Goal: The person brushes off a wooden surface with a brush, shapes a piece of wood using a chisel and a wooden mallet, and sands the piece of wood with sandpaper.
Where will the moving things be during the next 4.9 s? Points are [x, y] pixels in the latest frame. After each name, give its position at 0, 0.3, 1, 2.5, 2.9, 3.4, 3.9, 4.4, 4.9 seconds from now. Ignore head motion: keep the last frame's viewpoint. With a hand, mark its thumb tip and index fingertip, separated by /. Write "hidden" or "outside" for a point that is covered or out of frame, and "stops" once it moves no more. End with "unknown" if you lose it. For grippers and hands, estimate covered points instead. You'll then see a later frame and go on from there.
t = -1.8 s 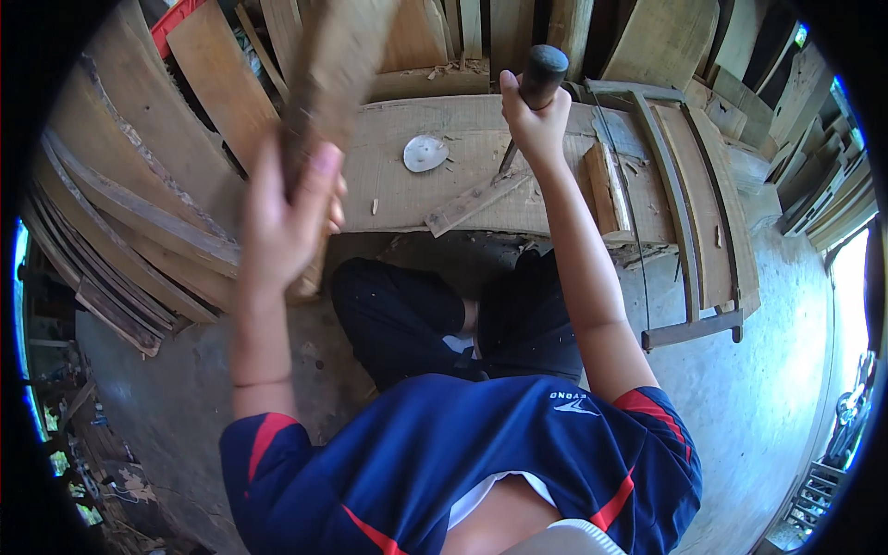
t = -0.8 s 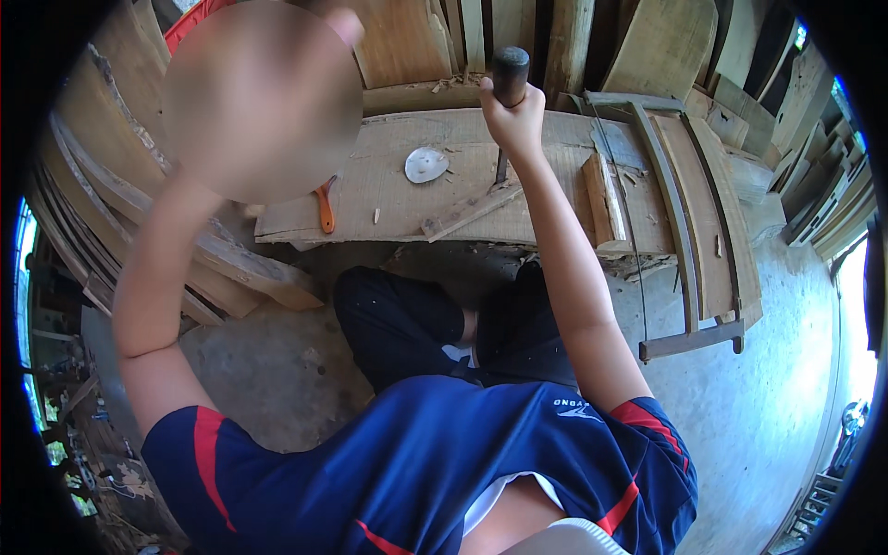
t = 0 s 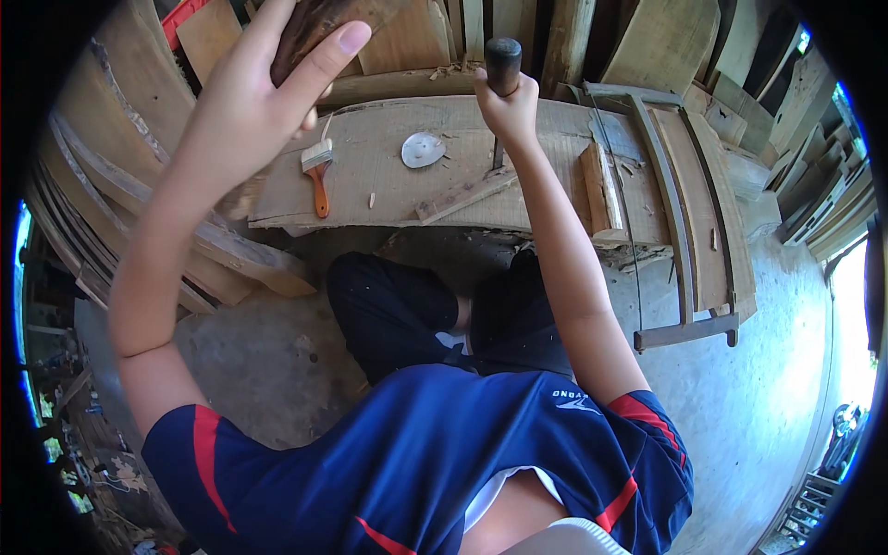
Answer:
wooden club mallet: [333, 21] [404, 92] [434, 235] stops
chisel with dark handle: [502, 92] [501, 95] [548, 223] [509, 251] [510, 250] [541, 215] [553, 208] [549, 161] [520, 163]
left hand: [370, 54]/[348, 31] [386, 146]/[358, 134] [432, 270]/[422, 276] [421, 263]/[419, 272] [422, 264]/[421, 271] [418, 262]/[420, 268] [417, 262]/[421, 264] [425, 258]/[429, 263] [423, 258]/[427, 264]
right hand: [474, 75]/[482, 89] [471, 78]/[480, 92] [555, 214]/[553, 230] [488, 274]/[499, 270] [492, 271]/[500, 265] [521, 233]/[532, 203] [542, 222]/[559, 199] [541, 122]/[546, 156] [503, 127]/[513, 161]

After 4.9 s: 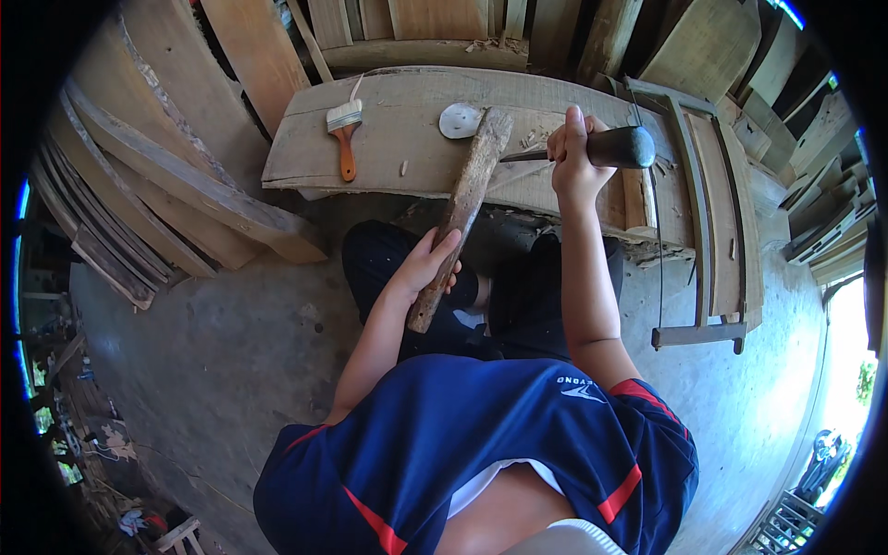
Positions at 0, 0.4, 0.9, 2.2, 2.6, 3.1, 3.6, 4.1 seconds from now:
wooden club mallet: [463, 208] [463, 205] [463, 204] [439, 62] [424, 66] [388, 22] outside outside
chisel with dark handle: [580, 150] [577, 160] [576, 135] [511, 85] [513, 82] [525, 87] stops
left hand: [457, 232]/[457, 238] [455, 231]/[456, 237] [455, 228]/[456, 236] [372, 153]/[336, 93] [375, 139]/[347, 79] [370, 80]/[339, 42] [350, 35]/[315, 7] [333, 4]/outside
right hand: [568, 111]/[572, 146] [567, 120]/[570, 152] [570, 99]/[571, 130] [488, 69]/[495, 82] [488, 69]/[495, 82] [502, 67]/[506, 84] stops

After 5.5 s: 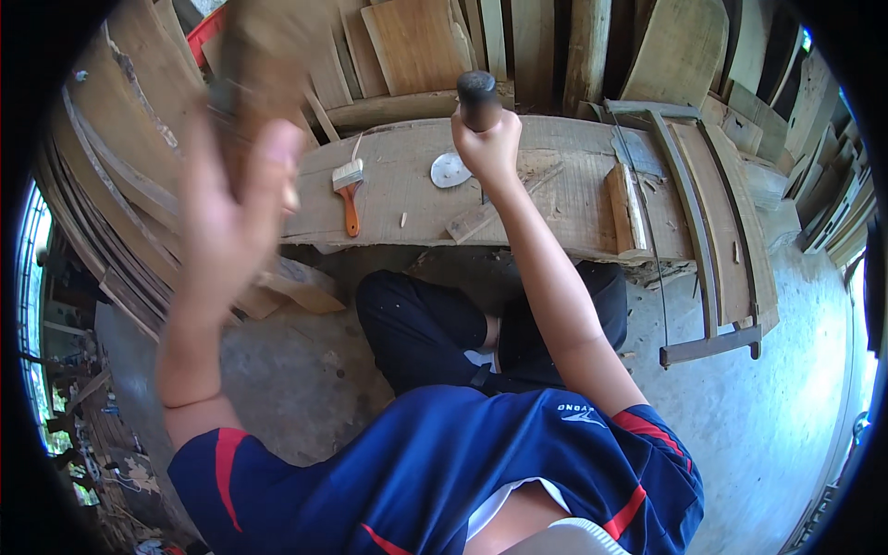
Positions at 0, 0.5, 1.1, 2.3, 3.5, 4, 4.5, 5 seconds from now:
wooden club mallet: [261, 83] [358, 113] [388, 105] [393, 114] [450, 256] [446, 256] [324, 128] [266, 87]
chisel with dark handle: [480, 125] [475, 125] [481, 126] [483, 120] [553, 248] [527, 174] [495, 131] [483, 132]
left hand: [308, 141]/[292, 115] [326, 170]/[308, 148] [349, 176]/[326, 152] [359, 146]/[327, 111] [449, 297]/[439, 301] [457, 291]/[446, 292] [359, 222]/[334, 188] [317, 152]/[287, 115]
right hand: [461, 117]/[471, 128] [454, 115]/[465, 127] [457, 115]/[468, 128] [463, 107]/[473, 125] [570, 238]/[565, 263] [511, 147]/[516, 177] [472, 112]/[478, 133] [461, 119]/[468, 130]

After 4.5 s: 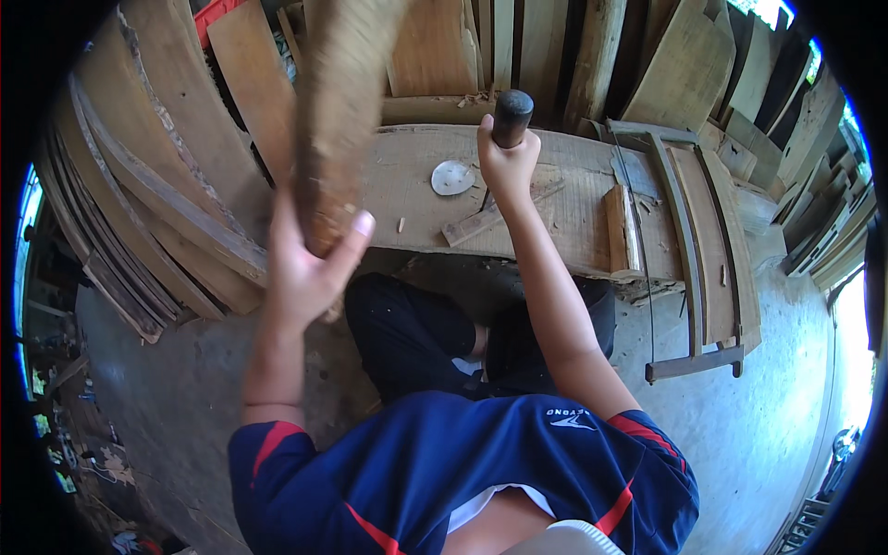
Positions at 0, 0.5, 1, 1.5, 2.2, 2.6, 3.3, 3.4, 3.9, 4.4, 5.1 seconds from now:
wooden club mallet: [337, 125] [289, 74] [287, 81] [429, 121] [444, 265] [445, 267] [452, 262] [450, 261] [442, 259] [440, 273] [444, 261]
chisel with dark handle: [505, 143] [493, 143] [487, 139] [485, 143] [497, 161] [521, 178] [563, 178] [566, 161] [591, 182] [441, 206] [535, 170]
left hand: [367, 227]/[342, 189] [339, 152]/[306, 108] [329, 170]/[303, 118] [378, 181]/[350, 137] [446, 312]/[428, 304] [448, 308]/[438, 307] [455, 305]/[438, 302] [455, 305]/[440, 307] [449, 300]/[434, 304] [449, 302]/[433, 306] [450, 295]/[439, 301]
right hand: [484, 121]/[488, 143] [472, 128]/[477, 139] [467, 126]/[474, 137] [459, 127]/[468, 137] [474, 138]/[482, 159] [502, 152]/[509, 178] [566, 146]/[574, 169] [572, 128]/[580, 150] [607, 150]/[609, 171] [423, 190]/[436, 197] [523, 133]/[525, 160]

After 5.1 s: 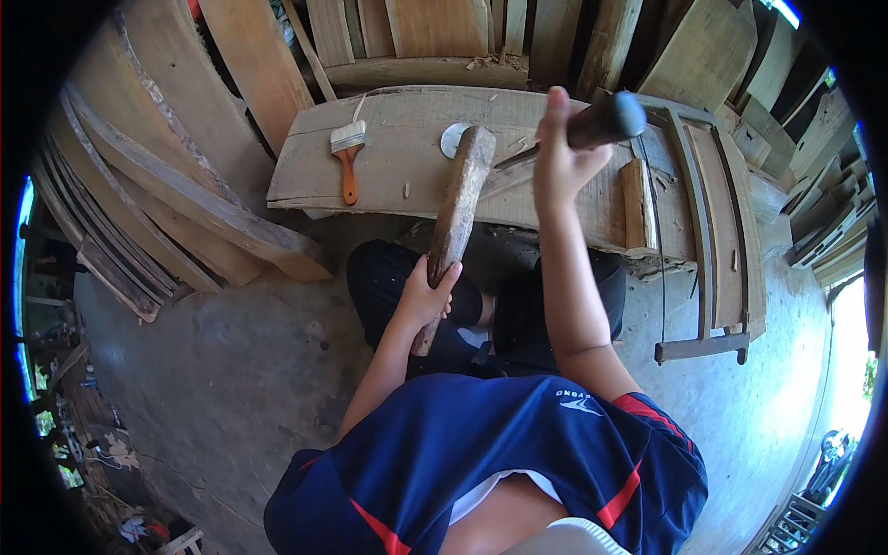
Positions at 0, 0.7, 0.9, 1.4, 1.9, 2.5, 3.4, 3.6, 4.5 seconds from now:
wooden club mallet: [454, 229] [454, 229] [460, 227] [459, 228] [460, 227] [460, 229] [282, 52] [427, 99] [430, 72]
chisel with dark handle: [562, 139] [543, 106] [533, 102] [531, 86] [535, 90] [545, 89] [509, 79] [500, 90] [517, 85]
left hand: [460, 265]/[447, 270] [458, 260]/[452, 267] [464, 260]/[458, 267] [464, 264]/[457, 269] [465, 265]/[456, 271] [464, 266]/[456, 271] [322, 107]/[314, 107] [373, 159]/[347, 109] [414, 123]/[383, 77]
right hand: [551, 98]/[551, 127] [517, 70]/[533, 86] [511, 65]/[528, 84] [514, 47]/[528, 59] [521, 48]/[532, 67] [535, 48]/[543, 59] [490, 59]/[506, 69] [476, 61]/[486, 58] [492, 57]/[501, 71]

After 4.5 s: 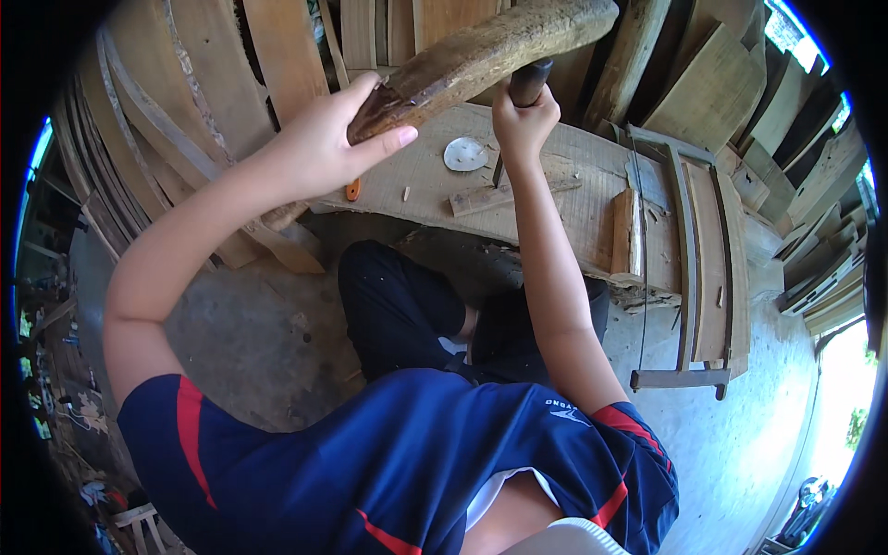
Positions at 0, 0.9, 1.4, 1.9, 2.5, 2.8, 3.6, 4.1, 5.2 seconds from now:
wooden club mallet: [437, 80] [449, 80] [441, 72] [455, 76] [363, 7] [416, 65] [365, 42] [431, 79] [417, 36]
left hand: [416, 121]/[396, 80] [417, 118]/[402, 81] [411, 120]/[392, 68] [412, 128]/[392, 70] [374, 54]/[362, 28] [405, 109]/[384, 83] [370, 92]/[356, 78] [386, 95]/[361, 87] [370, 99]/[356, 58]

